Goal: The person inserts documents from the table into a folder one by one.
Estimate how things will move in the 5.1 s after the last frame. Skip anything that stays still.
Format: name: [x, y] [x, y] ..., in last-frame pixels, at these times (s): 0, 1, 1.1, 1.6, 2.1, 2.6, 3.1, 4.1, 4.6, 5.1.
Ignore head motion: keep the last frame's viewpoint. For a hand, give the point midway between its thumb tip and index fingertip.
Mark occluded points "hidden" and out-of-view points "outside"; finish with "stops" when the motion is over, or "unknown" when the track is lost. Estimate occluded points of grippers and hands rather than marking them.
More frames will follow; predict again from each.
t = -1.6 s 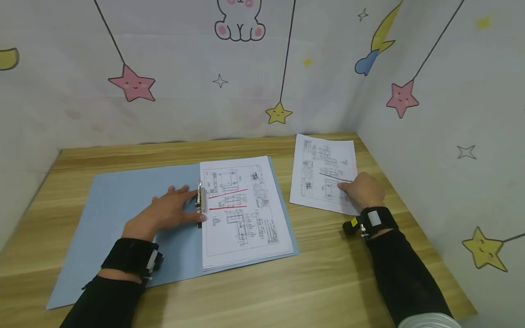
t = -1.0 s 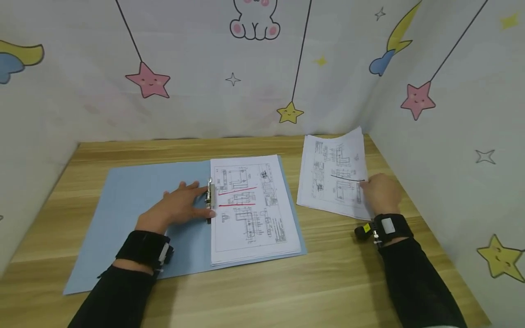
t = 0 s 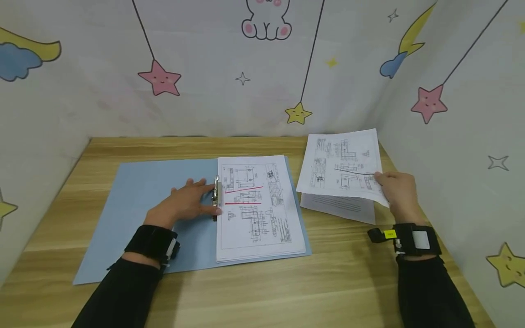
technical drawing sheet with black line: [341, 167] [276, 199] [274, 199] [259, 201] stops
text sheet with green highlight: [340, 205] [340, 205] [340, 205] [340, 205] [340, 205] [340, 205] [340, 205] [335, 180] [341, 176] [329, 168]
right hand: [369, 174] [303, 199] [301, 199] [289, 200] [286, 203] [290, 202] [317, 191] [357, 194] [367, 180] [356, 174]

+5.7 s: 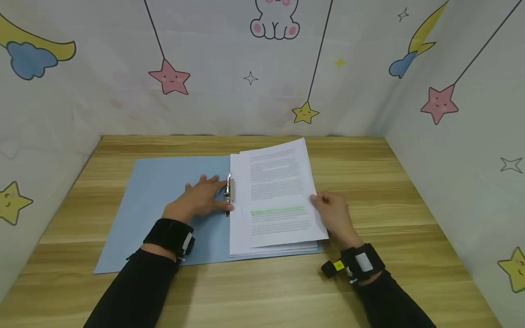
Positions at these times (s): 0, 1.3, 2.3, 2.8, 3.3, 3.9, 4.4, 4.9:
text sheet with green highlight: [281, 195] [269, 201] stops
right hand: [306, 197] [298, 199] [267, 206] stops

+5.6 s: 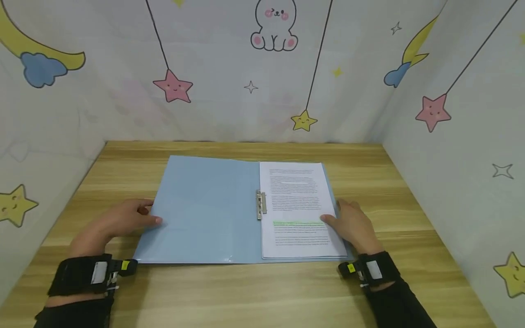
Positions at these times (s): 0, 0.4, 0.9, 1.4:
light blue folder with metal clip: [243, 210] [242, 207] [228, 207] [262, 213]
left hand: [156, 208] [151, 185] [189, 191] [227, 206]
right hand: [323, 208] [321, 208] [296, 210] [299, 204]

